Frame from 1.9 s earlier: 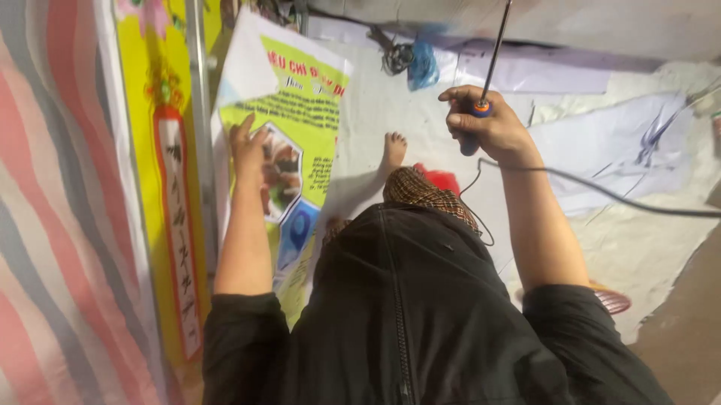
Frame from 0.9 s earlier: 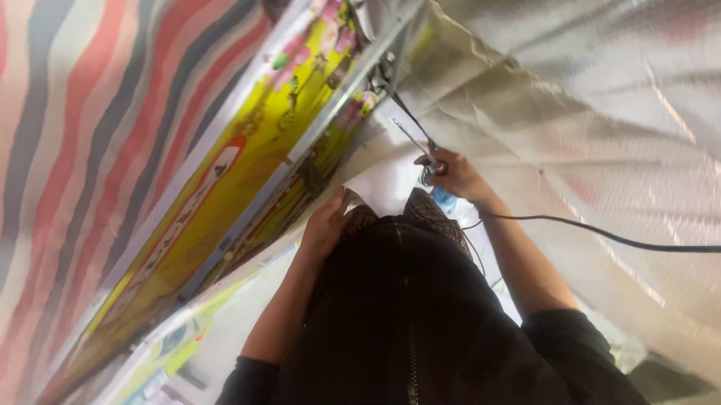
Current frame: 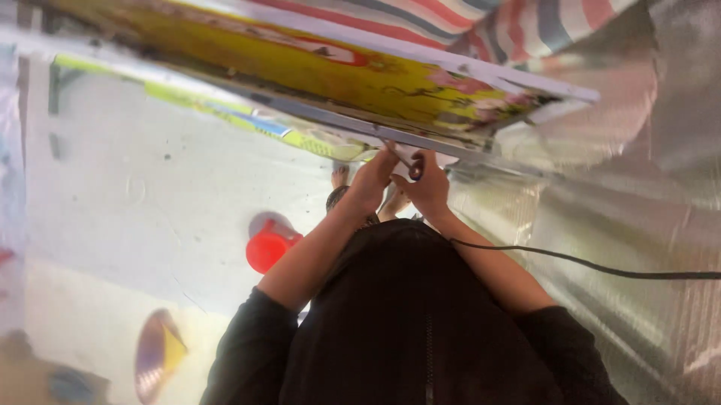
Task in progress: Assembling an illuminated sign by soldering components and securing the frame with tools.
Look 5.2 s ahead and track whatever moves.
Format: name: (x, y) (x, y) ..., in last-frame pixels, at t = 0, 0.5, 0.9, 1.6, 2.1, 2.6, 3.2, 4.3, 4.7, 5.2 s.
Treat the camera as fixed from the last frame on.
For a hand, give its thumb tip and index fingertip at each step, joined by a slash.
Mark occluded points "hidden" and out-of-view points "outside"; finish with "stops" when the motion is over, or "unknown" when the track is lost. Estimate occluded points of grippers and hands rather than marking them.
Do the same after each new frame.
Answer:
screwdriver with blue and orange handle: (412, 168) (427, 171) (447, 162) (446, 155) (454, 155) (461, 156) (446, 168) (438, 168) (440, 169) (452, 174)
yellow-green printed banner with white border: (265, 121) (264, 130) (270, 134) (268, 131) (278, 127) (289, 123) (291, 135) (328, 135) (329, 133) (335, 137)
left hand: (387, 147)/(394, 143) (399, 142)/(421, 147) (410, 143)/(424, 138) (419, 161)/(421, 161) (416, 160)/(419, 158) (423, 165)/(422, 161) (420, 161)/(420, 155) (439, 167)/(442, 171) (432, 169)/(430, 172) (433, 170)/(432, 168)
right hand: (392, 178)/(413, 159) (413, 176)/(426, 156) (441, 166)/(446, 159) (443, 171)/(449, 165) (441, 169)/(451, 166) (449, 165)/(460, 169) (445, 175)/(448, 167) (444, 175)/(448, 175) (443, 174)/(446, 182) (453, 180)/(455, 182)

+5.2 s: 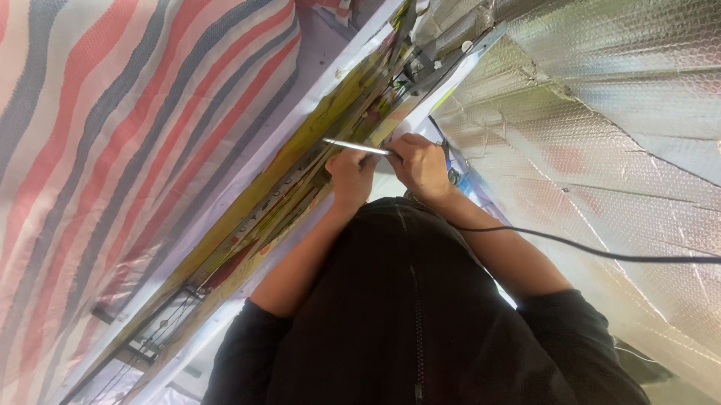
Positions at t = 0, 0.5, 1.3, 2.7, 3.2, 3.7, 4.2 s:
screwdriver with blue and orange handle: (382, 152) (386, 146) (395, 149) (402, 142) (406, 136) (511, 122) (442, 139)
yellow-green printed banner with white border: (299, 232) (303, 232) (306, 226) (310, 221) (314, 216) (309, 217) (312, 205)
left hand: (377, 157)/(376, 157) (383, 155)/(384, 154) (384, 154)/(389, 152) (393, 154)/(391, 155) (390, 153)/(391, 152) (384, 152)/(384, 149) (377, 152)/(374, 149)
right hand: (388, 153)/(391, 153) (392, 147)/(397, 147) (395, 151)/(397, 147) (398, 147)/(406, 153) (405, 146)/(413, 150) (498, 124)/(500, 122) (423, 150)/(429, 150)

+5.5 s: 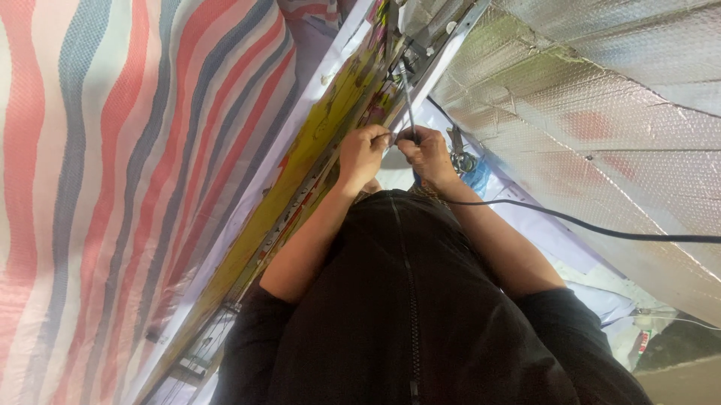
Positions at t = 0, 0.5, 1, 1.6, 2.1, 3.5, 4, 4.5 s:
screwdriver with blue and orange handle: (412, 126) (409, 136) (402, 143) (402, 147) (399, 152) (497, 123) (530, 42) (538, 15)
yellow-green printed banner with white border: (338, 197) (358, 185) (363, 181) (362, 180) (360, 180) (351, 192) (350, 230) (338, 241)
left hand: (386, 140)/(389, 137) (387, 136)/(388, 136) (388, 138)/(390, 141) (387, 157)/(388, 140) (385, 152)/(389, 139) (405, 138)/(406, 139) (422, 156)/(419, 158) (402, 170)/(403, 165)
right hand: (401, 143)/(396, 143) (395, 153)/(398, 144) (392, 150)/(396, 140) (393, 147)/(394, 140) (390, 147)/(389, 142) (478, 124)/(474, 122) (513, 58)/(523, 55) (520, 30)/(525, 8)

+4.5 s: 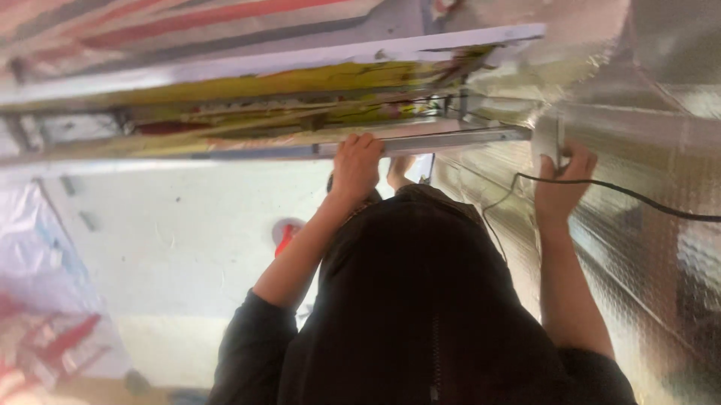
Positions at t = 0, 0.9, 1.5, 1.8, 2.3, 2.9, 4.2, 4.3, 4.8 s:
screwdriver with blue and orange handle: (559, 158) (493, 145) (503, 145) (500, 139) (502, 138) (502, 137) (504, 132) (509, 130) (531, 139)
yellow-green printed banner with white border: (265, 155) (260, 152) (282, 153) (284, 157) (267, 156) (267, 160) (236, 160) (234, 159) (240, 166)
left hand: (374, 156)/(378, 153) (382, 151)/(381, 153) (415, 145)/(405, 138) (418, 143)/(407, 139) (345, 135)/(340, 125) (265, 158)/(246, 143) (194, 166)/(173, 151) (179, 175)/(158, 157) (167, 163)/(170, 166)
right hand: (541, 153)/(559, 145) (470, 169)/(482, 143) (482, 149)/(491, 152) (478, 140)/(487, 149) (478, 145)/(493, 149) (476, 146)/(488, 151) (479, 143)/(494, 142) (483, 142)/(499, 140) (507, 150)/(515, 150)

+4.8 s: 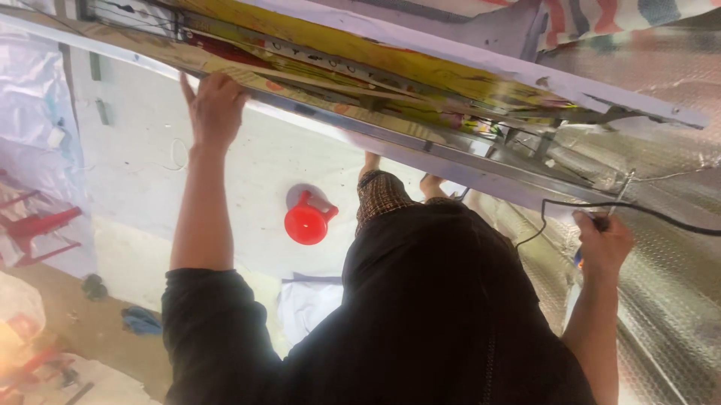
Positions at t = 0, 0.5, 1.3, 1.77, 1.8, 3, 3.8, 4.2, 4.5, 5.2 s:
screwdriver with blue and orange handle: (608, 215) (609, 225) (610, 205) (602, 207) (602, 205) (607, 179) (620, 186) (632, 194) (627, 199) (613, 252)
yellow-green printed banner with white border: (321, 125) (356, 126) (376, 120) (394, 118) (396, 118) (387, 120) (397, 131) (401, 130) (407, 129) (395, 130)
left hand: (245, 88)/(244, 92) (256, 84)/(255, 85) (489, 155)/(492, 151) (501, 155)/(499, 151) (501, 156)/(499, 152) (545, 169)/(532, 163) (559, 174)/(529, 168) (562, 174)/(527, 169) (563, 176)/(528, 171) (549, 169)/(514, 162)
right hand: (580, 215)/(586, 218) (584, 214)/(588, 217) (581, 194)/(586, 200) (581, 196)/(590, 200) (582, 195)/(592, 201) (580, 183)/(590, 189) (604, 187)/(614, 187) (617, 190)/(612, 192) (611, 196)/(612, 190) (595, 241)/(597, 239)

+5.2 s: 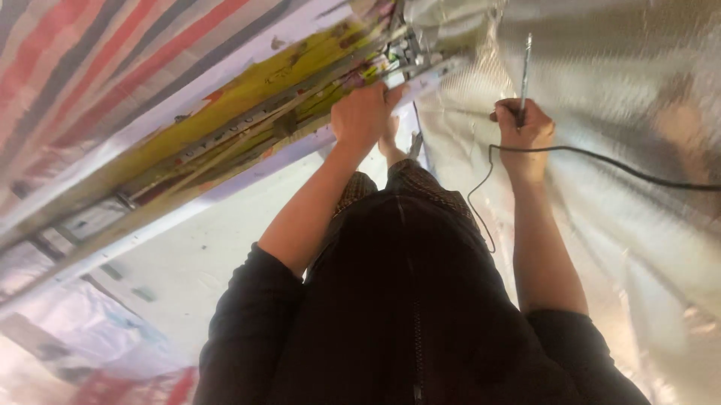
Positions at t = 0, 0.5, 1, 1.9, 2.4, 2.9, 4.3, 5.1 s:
screwdriver with blue and orange handle: (522, 107) (500, 209) (489, 237) (475, 223) (477, 100) (454, 61) (446, 57) (449, 72)
yellow-green printed banner with white border: (254, 174) (232, 184) (231, 191) (236, 187) (233, 165) (240, 139) (241, 146) (244, 148)
left hand: (400, 90)/(380, 106) (387, 62)/(363, 85) (366, 65)/(350, 76) (376, 66)/(353, 81) (390, 61)/(359, 90) (411, 60)/(380, 80) (406, 64)/(376, 81) (406, 67)/(374, 89)
right hand: (498, 111)/(498, 108) (489, 215)/(490, 207) (481, 250)/(477, 234) (467, 225)/(469, 218) (468, 106)/(469, 94) (435, 68)/(443, 59) (429, 60)/(434, 64) (423, 71)/(432, 74)

